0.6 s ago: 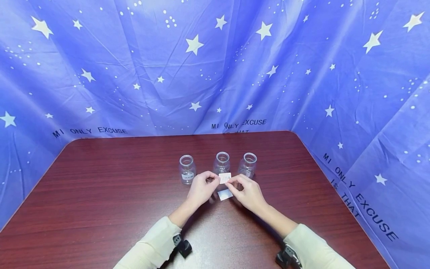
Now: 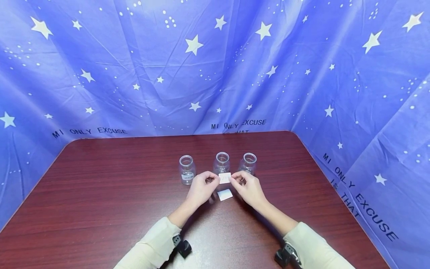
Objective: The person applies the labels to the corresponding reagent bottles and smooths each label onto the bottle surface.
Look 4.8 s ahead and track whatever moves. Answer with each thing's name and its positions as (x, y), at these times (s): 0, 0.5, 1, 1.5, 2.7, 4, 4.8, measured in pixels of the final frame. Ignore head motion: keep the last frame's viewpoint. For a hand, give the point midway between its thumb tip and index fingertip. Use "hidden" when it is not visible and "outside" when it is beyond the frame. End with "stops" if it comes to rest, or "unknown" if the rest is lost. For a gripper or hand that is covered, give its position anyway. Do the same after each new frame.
left hand: (221, 181) (222, 182) (220, 181) (219, 179) (219, 176) (217, 168) (216, 168)
right hand: (234, 180) (234, 180) (233, 179) (232, 177) (231, 172) stops

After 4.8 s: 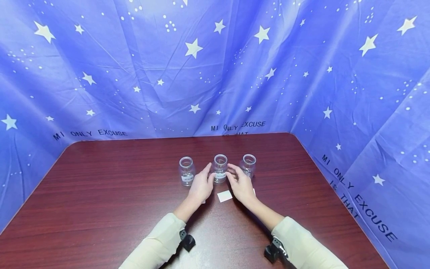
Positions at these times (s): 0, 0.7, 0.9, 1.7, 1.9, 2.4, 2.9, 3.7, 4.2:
left hand: (215, 169) (215, 172) (214, 173) (226, 187) (233, 191) (247, 197) (246, 195) (247, 197) (245, 193)
right hand: (230, 170) (228, 172) (229, 172) (242, 183) (248, 184) (257, 190) (255, 193) stops

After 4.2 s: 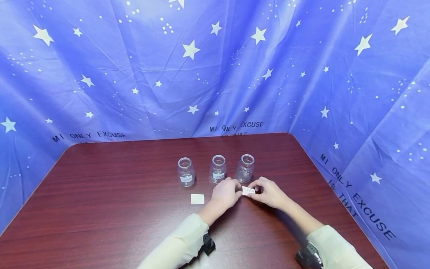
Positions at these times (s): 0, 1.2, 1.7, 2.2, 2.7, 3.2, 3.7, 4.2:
small white printed label: (249, 191) (242, 184) (239, 183) (240, 185) (241, 184) (242, 183) stops
white label backing paper: (249, 192) (242, 185) stops
right hand: (252, 195) (248, 187) (245, 189) (245, 189) (248, 186) (251, 184) stops

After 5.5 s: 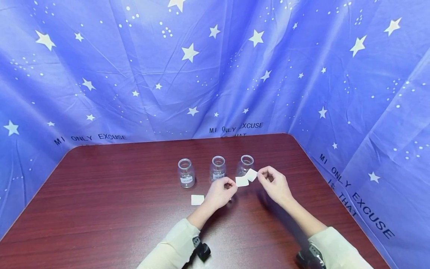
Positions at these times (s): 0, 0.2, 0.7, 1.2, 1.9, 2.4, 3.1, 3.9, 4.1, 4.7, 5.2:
small white printed label: (251, 175) (253, 174) (252, 175) (252, 175) (250, 176) (250, 178) (245, 178) stops
white label backing paper: (242, 182) (242, 182) (248, 187) (248, 192) stops
left hand: (239, 189) (240, 189) (246, 194) (243, 200) (243, 199) (242, 190) (246, 182) (246, 180) (245, 180) (243, 182) (241, 184)
right hand: (262, 175) (264, 175) (264, 175) (263, 176) (262, 177) (260, 177) (254, 180) (249, 183) (248, 183) stops

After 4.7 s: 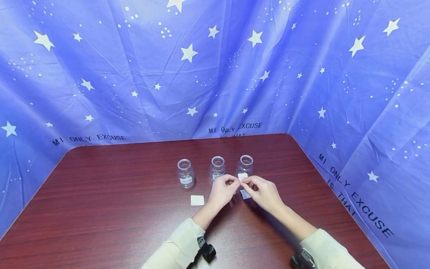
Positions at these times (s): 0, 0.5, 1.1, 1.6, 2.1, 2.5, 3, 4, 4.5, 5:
right hand: (246, 185) (247, 186) (254, 179) (253, 182) (256, 182) (257, 181) (257, 180) (256, 177) (256, 173) (254, 170)

